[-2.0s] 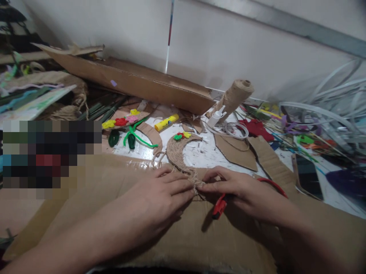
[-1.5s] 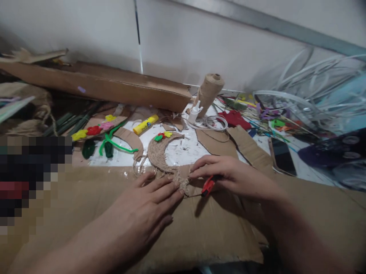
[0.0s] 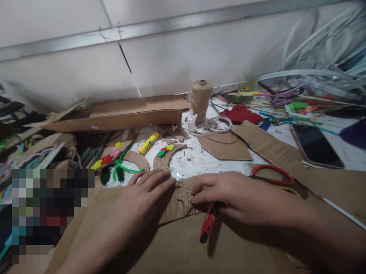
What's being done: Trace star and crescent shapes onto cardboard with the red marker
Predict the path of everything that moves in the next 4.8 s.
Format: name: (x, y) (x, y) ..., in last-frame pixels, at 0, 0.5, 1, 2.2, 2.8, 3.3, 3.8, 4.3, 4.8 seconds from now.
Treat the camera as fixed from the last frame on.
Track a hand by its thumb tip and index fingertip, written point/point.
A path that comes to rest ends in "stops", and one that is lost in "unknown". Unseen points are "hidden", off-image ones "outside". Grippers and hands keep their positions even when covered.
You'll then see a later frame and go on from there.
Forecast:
red marker pen: (209, 220) (210, 220) (214, 217) (211, 193) (216, 182) (222, 174) (217, 183) (201, 195) (224, 205)
small twine star: (185, 196) (184, 198) (188, 194) (193, 195) (193, 194) (190, 202) (188, 202) (192, 198) (197, 192)
creased cardboard piece: (174, 205) (174, 205) (174, 205) (191, 196) (197, 193) (199, 194) (199, 194) (195, 207) (191, 207)
twine crescent with flowers: (161, 163) (168, 154) (171, 160) stops
left hand: (158, 194)/(178, 182) (169, 177)/(173, 175) (175, 215)/(197, 206) (180, 211)/(192, 207) (184, 214)/(196, 205) (185, 214)/(191, 195) (178, 205)/(188, 192) (194, 202)/(194, 195) (189, 214)/(200, 199)
right hand: (210, 203)/(195, 217) (210, 206)/(199, 220) (212, 203)/(195, 218) (219, 187)/(208, 194) (222, 180)/(210, 184) (228, 192)/(213, 168) (234, 198)/(222, 185) (211, 216)/(194, 187) (226, 200)/(202, 204)

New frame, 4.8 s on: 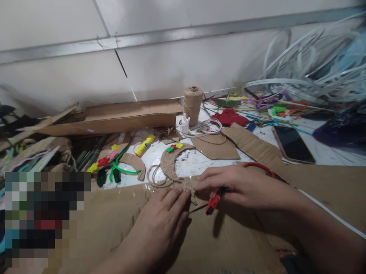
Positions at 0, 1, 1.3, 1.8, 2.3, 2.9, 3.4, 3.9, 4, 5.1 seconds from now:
red marker pen: (215, 199) (210, 210) (210, 210) (210, 208) (225, 158) (215, 169) (214, 172) (213, 170) (213, 171) (208, 163)
left hand: (183, 210)/(193, 196) (176, 219)/(190, 203) (180, 218)/(191, 202) (195, 231)/(193, 203) (196, 237)/(194, 202) (193, 240)/(192, 203) (193, 243)/(192, 201) (191, 241)/(192, 201) (190, 242)/(193, 201) (190, 237)/(191, 201)
right hand: (217, 195)/(195, 200) (213, 201)/(194, 211) (213, 201)/(194, 210) (210, 202)/(192, 209) (202, 158)/(201, 168) (195, 174)/(200, 176) (196, 178)/(200, 180) (198, 177)/(200, 178) (199, 179)/(202, 179) (196, 172)/(201, 172)

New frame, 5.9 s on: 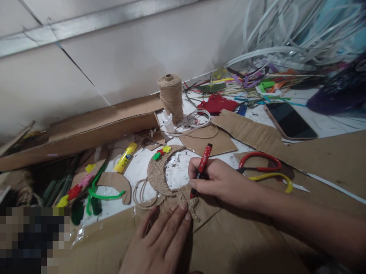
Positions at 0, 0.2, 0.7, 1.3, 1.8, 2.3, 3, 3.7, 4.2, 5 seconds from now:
red marker pen: (202, 168) (205, 165) (206, 165) (207, 166) (233, 180) (233, 182) (232, 197) (233, 200) stops
left hand: (201, 273)/(188, 220) (200, 266)/(190, 217) (201, 269)/(189, 219) (197, 267)/(189, 218) (195, 263)/(189, 217) (195, 265)/(188, 217) (190, 258)/(190, 218) (188, 258)/(190, 216) (188, 257)/(190, 218) (187, 254)/(191, 217)
right hand: (195, 186)/(197, 185) (197, 185)/(200, 183) (198, 184)/(200, 183) (200, 185)/(204, 185) (210, 194)/(211, 190) (213, 193)/(216, 193) (212, 204)/(216, 206) (214, 207)/(217, 209) (214, 207)/(217, 210) (215, 212)/(219, 215)

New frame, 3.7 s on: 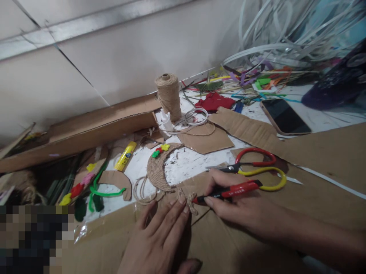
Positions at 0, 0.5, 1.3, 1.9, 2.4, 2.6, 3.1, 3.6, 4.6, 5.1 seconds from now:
red marker pen: (228, 193) (227, 193) (226, 194) (228, 193) (232, 184) (215, 173) (175, 169) (171, 174) (171, 171) (167, 173)
left hand: (187, 249)/(188, 210) (186, 248)/(188, 212) (186, 246)/(189, 211) (186, 248)/(190, 212) (195, 254)/(191, 212) (202, 261)/(190, 211) (188, 229)/(191, 211) (187, 227)/(192, 211) (189, 229)/(190, 212) (190, 230)/(190, 211)
right hand: (210, 200)/(213, 202) (211, 200)/(213, 203) (212, 204)/(215, 207) (213, 206)/(215, 206) (207, 191)/(209, 193) (192, 181)/(196, 187) (165, 181)/(170, 187) (165, 182)/(171, 188) (164, 189)/(170, 189) (159, 188)/(167, 187)

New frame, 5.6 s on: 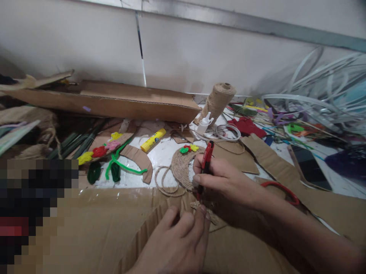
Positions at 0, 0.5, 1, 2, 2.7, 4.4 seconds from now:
left hand: (206, 233)/(207, 216) (203, 233)/(206, 215) (201, 234)/(206, 216) (200, 230)/(206, 215) (202, 233)/(207, 215) (209, 254)/(209, 202)

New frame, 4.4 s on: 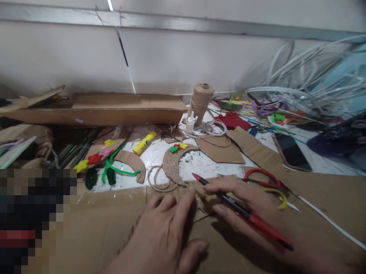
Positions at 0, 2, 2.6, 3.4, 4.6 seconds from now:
red marker pen: hidden hidden (219, 236) (222, 236) (217, 218)
left hand: (199, 239)/(197, 194) (190, 197)/(190, 198) stops

